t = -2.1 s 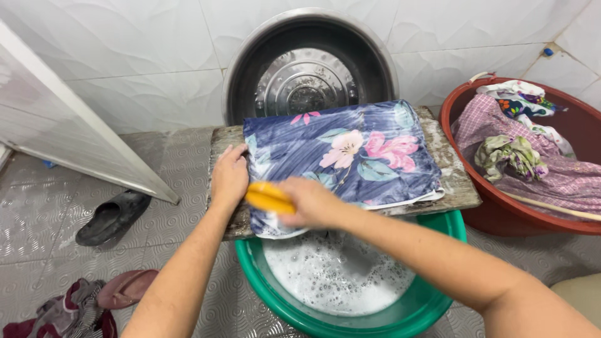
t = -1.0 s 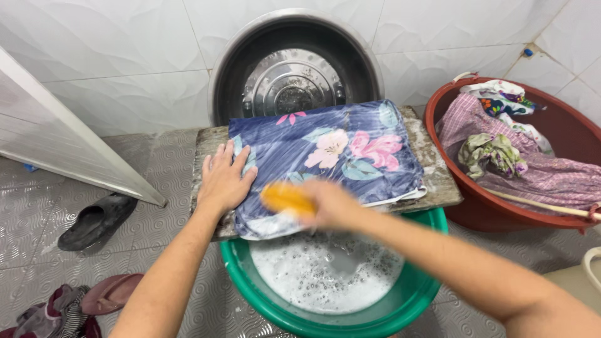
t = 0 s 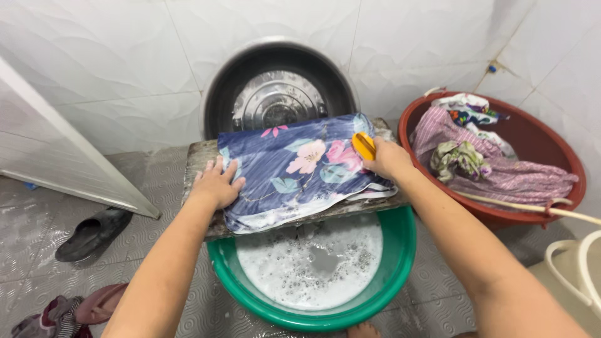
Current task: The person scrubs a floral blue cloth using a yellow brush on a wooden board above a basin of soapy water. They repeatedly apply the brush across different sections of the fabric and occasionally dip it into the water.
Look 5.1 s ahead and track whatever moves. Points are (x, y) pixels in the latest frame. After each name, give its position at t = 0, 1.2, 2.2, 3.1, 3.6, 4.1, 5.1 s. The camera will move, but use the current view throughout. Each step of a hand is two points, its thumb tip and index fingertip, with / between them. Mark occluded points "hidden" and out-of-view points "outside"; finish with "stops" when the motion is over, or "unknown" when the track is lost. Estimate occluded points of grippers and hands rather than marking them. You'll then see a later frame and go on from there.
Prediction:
yellow scrub brush: (364, 146) (338, 152) (335, 168) (307, 160) (278, 174) (256, 190) (254, 195)
left hand: (244, 175)/(235, 156) (275, 200)/(268, 171) (277, 220)/(266, 176) (238, 224)/(233, 178) (231, 229)/(232, 178) (227, 226)/(232, 177) (229, 208)/(230, 176)
right hand: (365, 162)/(376, 146) (330, 160)/(349, 154) (331, 182)/(343, 172) (302, 174)/(316, 163) (274, 186)/(290, 179) (251, 204)/(261, 188) (252, 208)/(267, 194)

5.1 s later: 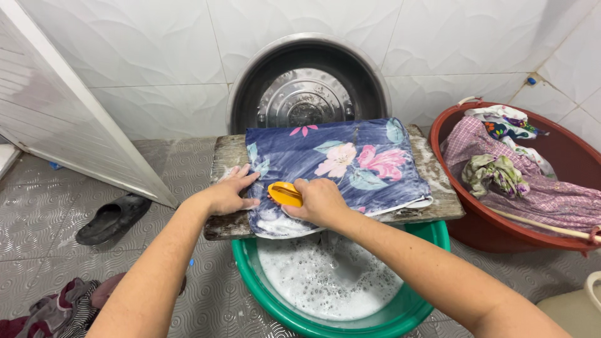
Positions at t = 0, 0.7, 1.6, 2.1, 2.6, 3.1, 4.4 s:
yellow scrub brush: (285, 194) (285, 193) (284, 192) (284, 193) (284, 192) (284, 193) (329, 161)
right hand: (283, 207)/(299, 195) (283, 207)/(297, 193) (283, 207)/(298, 193) (283, 207)/(297, 193) (282, 207)/(297, 193) (282, 207)/(297, 193) (321, 172)/(335, 158)

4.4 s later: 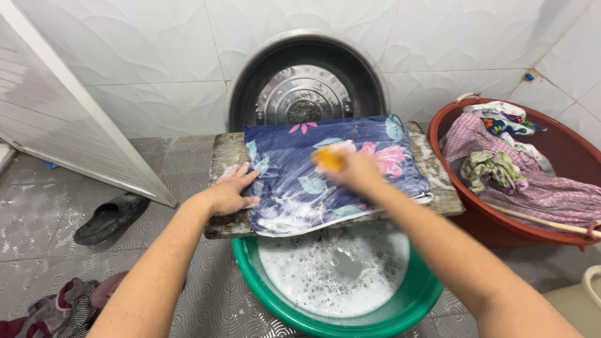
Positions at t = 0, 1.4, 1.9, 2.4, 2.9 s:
yellow scrub brush: (329, 160) (398, 168) (269, 207) (349, 168) (374, 135)
left hand: (257, 202)/(257, 170) (255, 198)/(244, 184) (259, 217)/(249, 220) (261, 202)/(258, 205) (263, 207)/(262, 207)
right hand: (320, 171)/(335, 157) (387, 175)/(407, 170) (265, 224)/(277, 203) (346, 184)/(351, 180) (362, 140)/(380, 137)

